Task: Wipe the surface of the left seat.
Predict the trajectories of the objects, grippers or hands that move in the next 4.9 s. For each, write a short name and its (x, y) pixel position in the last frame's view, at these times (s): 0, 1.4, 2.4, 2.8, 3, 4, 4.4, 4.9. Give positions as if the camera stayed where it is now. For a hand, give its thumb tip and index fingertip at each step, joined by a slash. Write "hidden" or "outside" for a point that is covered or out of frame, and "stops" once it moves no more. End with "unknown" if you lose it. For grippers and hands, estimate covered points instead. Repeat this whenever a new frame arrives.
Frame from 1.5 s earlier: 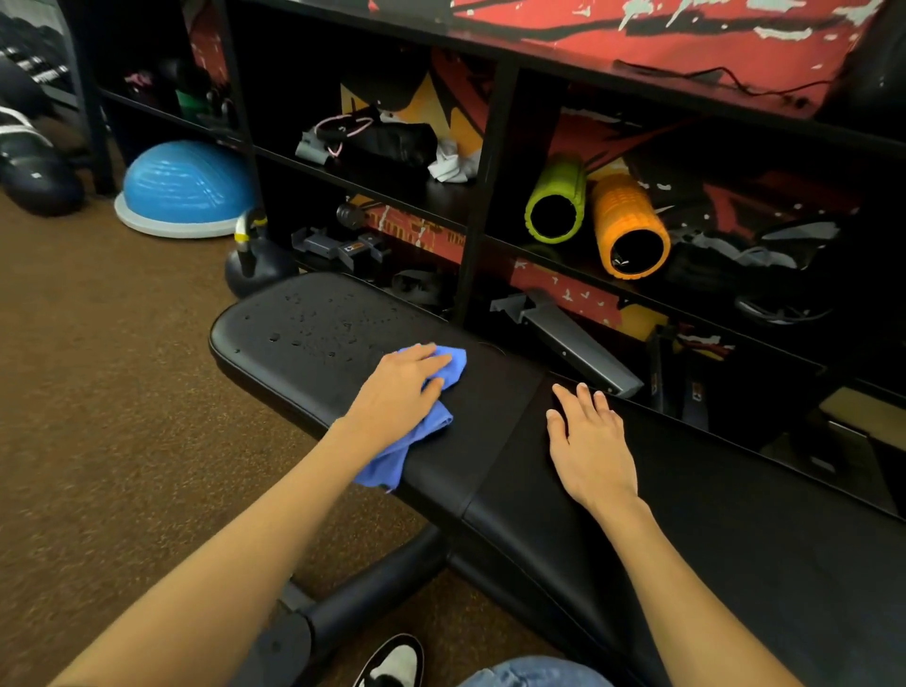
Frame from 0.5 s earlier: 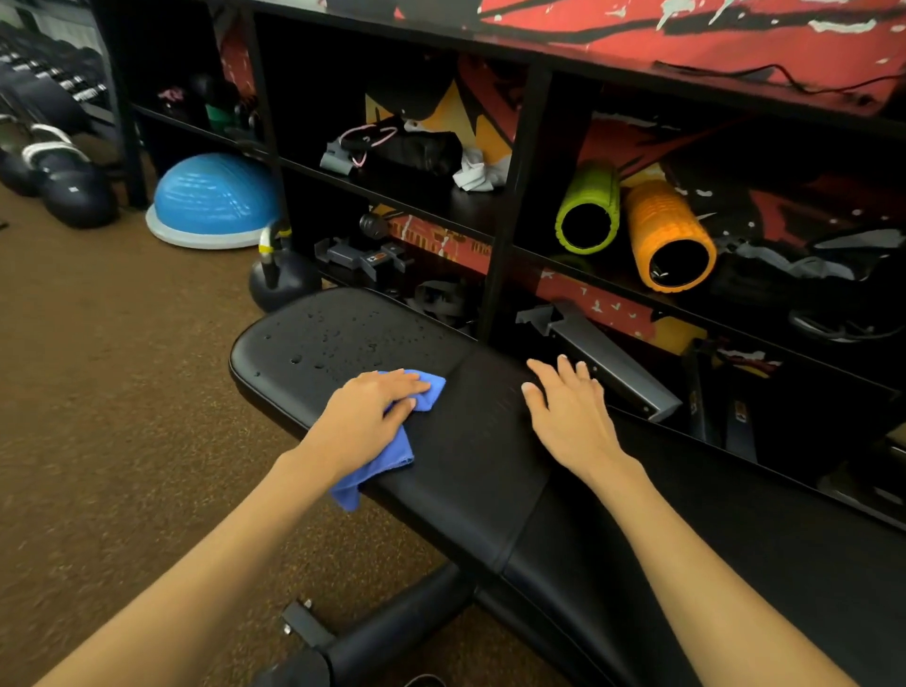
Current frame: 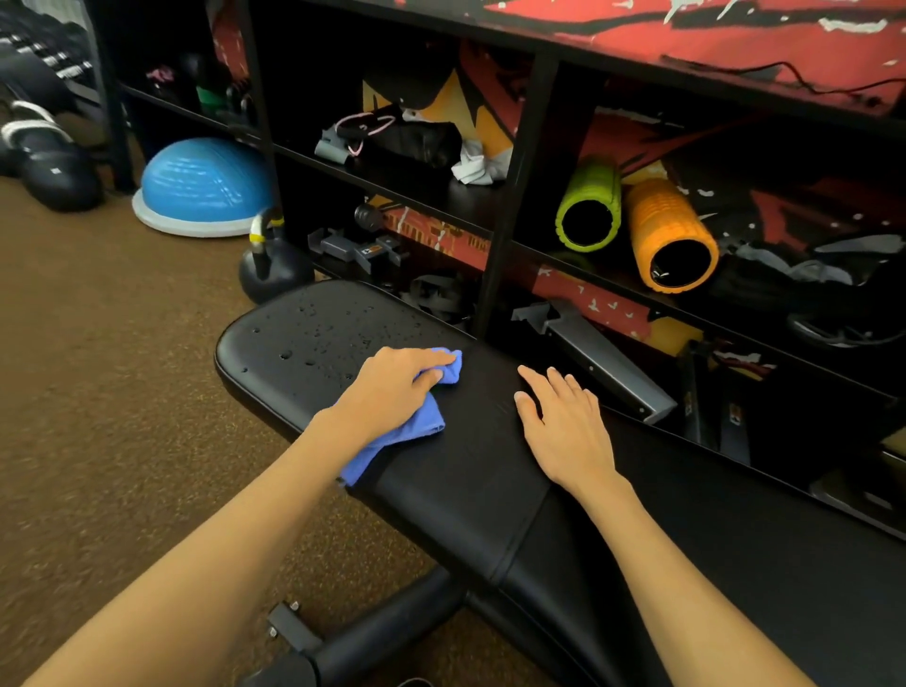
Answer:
blue cleaning cloth: (406, 416) (501, 422) (456, 373) (463, 367) (448, 369) (469, 376) (415, 391) (469, 380)
left hand: (438, 365)/(454, 349) (531, 377)/(538, 369) (274, 335)/(241, 311) stops
right hand: (523, 392)/(527, 363) (544, 347)/(537, 335) (426, 336)/(418, 319) (422, 321)/(431, 302) (409, 326)/(400, 310) (434, 332)/(427, 318) (373, 353)/(369, 326) (434, 329)/(442, 310)

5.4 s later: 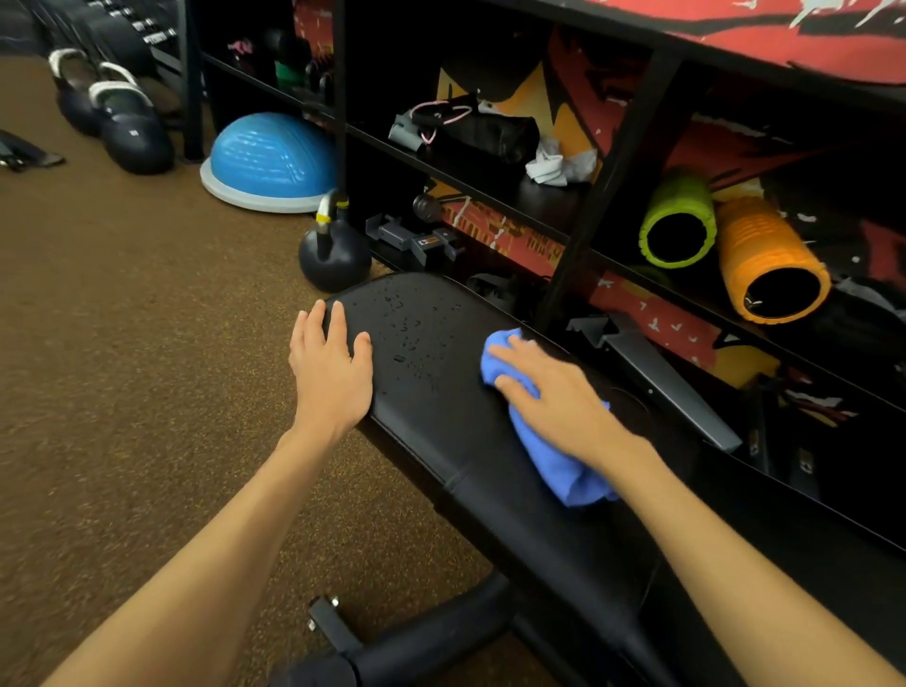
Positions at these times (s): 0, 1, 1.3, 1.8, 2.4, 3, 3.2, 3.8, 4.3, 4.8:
blue cleaning cloth: (549, 425) (471, 401) (464, 466) (429, 414) (428, 398) (459, 404) (424, 393) (435, 433) (425, 426) (381, 369)
left hand: (359, 328)/(332, 300) (360, 332)/(331, 303) (361, 330)/(334, 301) (344, 323)/(334, 304) (323, 315)/(312, 303) (320, 309)/(311, 302) (316, 308)/(306, 304) (443, 334)/(412, 339) (473, 390)/(485, 356) (434, 325)/(424, 322)
right hand: (504, 376)/(494, 343) (434, 351)/(437, 325) (409, 434)/(385, 396) (386, 368)/(381, 335) (390, 352)/(386, 325) (413, 361)/(400, 335) (383, 354)/(388, 323) (458, 338)/(460, 304) (542, 374)/(552, 346) (542, 376)/(550, 345)

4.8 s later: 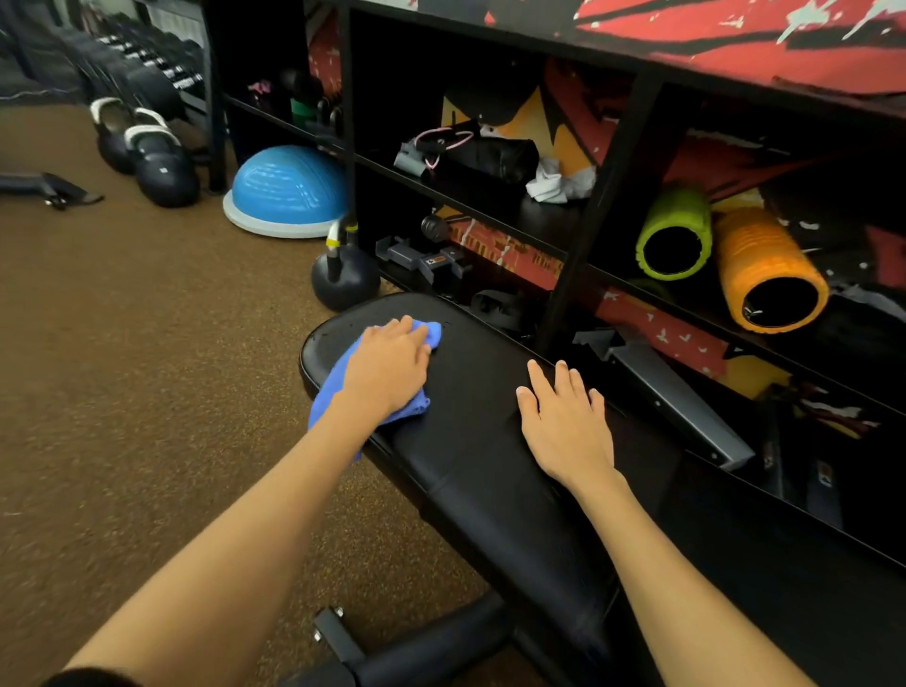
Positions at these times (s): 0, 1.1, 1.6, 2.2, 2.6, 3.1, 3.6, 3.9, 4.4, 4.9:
blue cleaning cloth: (375, 382) (385, 441) (429, 443) (452, 413) (397, 383) (400, 407) (356, 371) (342, 392) (336, 357) (348, 339)
left hand: (424, 340)/(416, 337) (437, 401)/(456, 384) (481, 411)/(499, 384) (503, 402)/(495, 375) (434, 357)/(432, 330) (426, 393)/(442, 370) (383, 346)/(386, 323) (354, 358)/(367, 336) (355, 323)/(363, 307) (371, 298)/(368, 286)

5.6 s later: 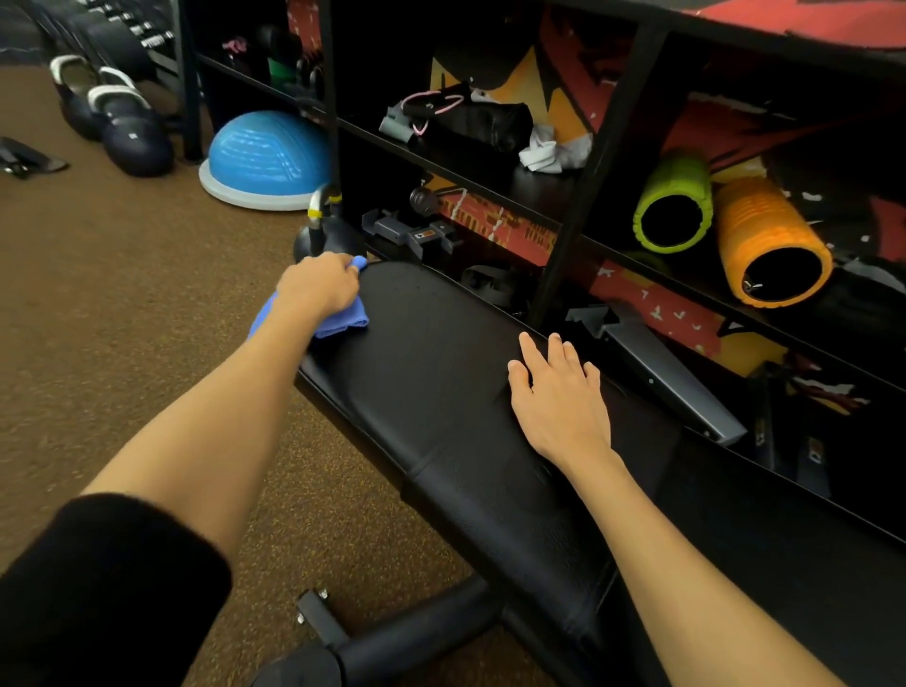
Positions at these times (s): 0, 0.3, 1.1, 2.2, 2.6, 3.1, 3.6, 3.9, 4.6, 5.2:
blue cleaning cloth: (320, 307) (354, 313) (377, 307) (346, 314) (403, 307) (360, 337) (493, 360) (465, 402) (595, 495) outside
left hand: (352, 264)/(349, 262) (396, 289)/(396, 279) (428, 291)/(441, 278) (395, 288)/(404, 270) (458, 286)/(459, 275) (402, 313)/(411, 291) (542, 335)/(554, 320) (524, 398)/(532, 363) (650, 457)/(668, 429) outside
right hand: (518, 361)/(529, 330) (518, 360)/(528, 328) (518, 362)/(528, 328) (517, 361)/(527, 328) (518, 361)/(529, 329) (599, 350)/(601, 316) (716, 459)/(702, 417) (725, 485)/(700, 448) (834, 556)/(802, 510) outside

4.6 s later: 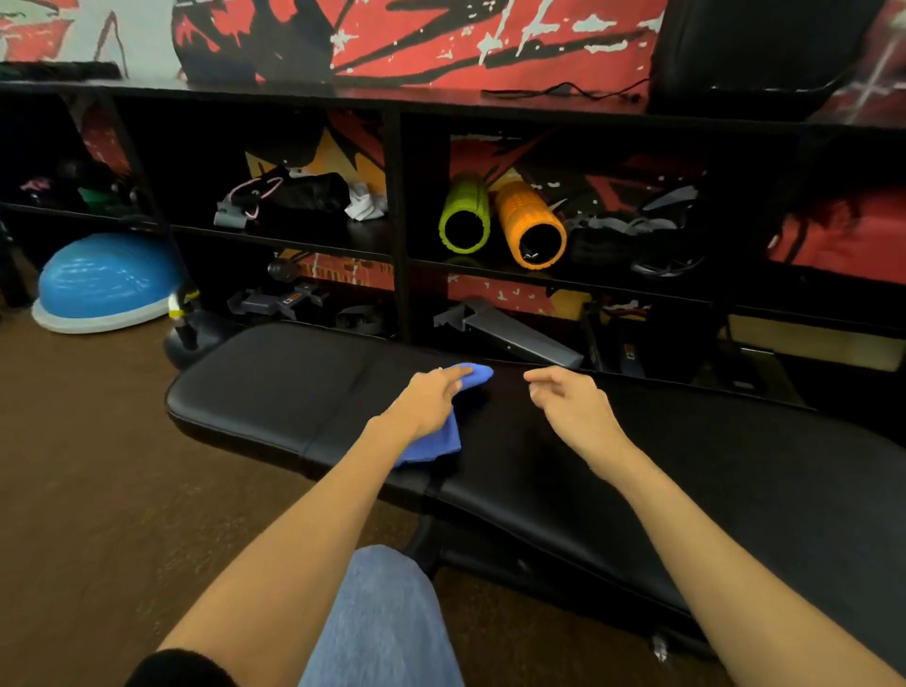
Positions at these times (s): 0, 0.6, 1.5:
blue cleaning cloth: (436, 419) (674, 485) outside
left hand: (455, 382)/(466, 363) (697, 435)/(659, 386) outside
right hand: (536, 388)/(522, 373) (708, 440)/(676, 439) outside

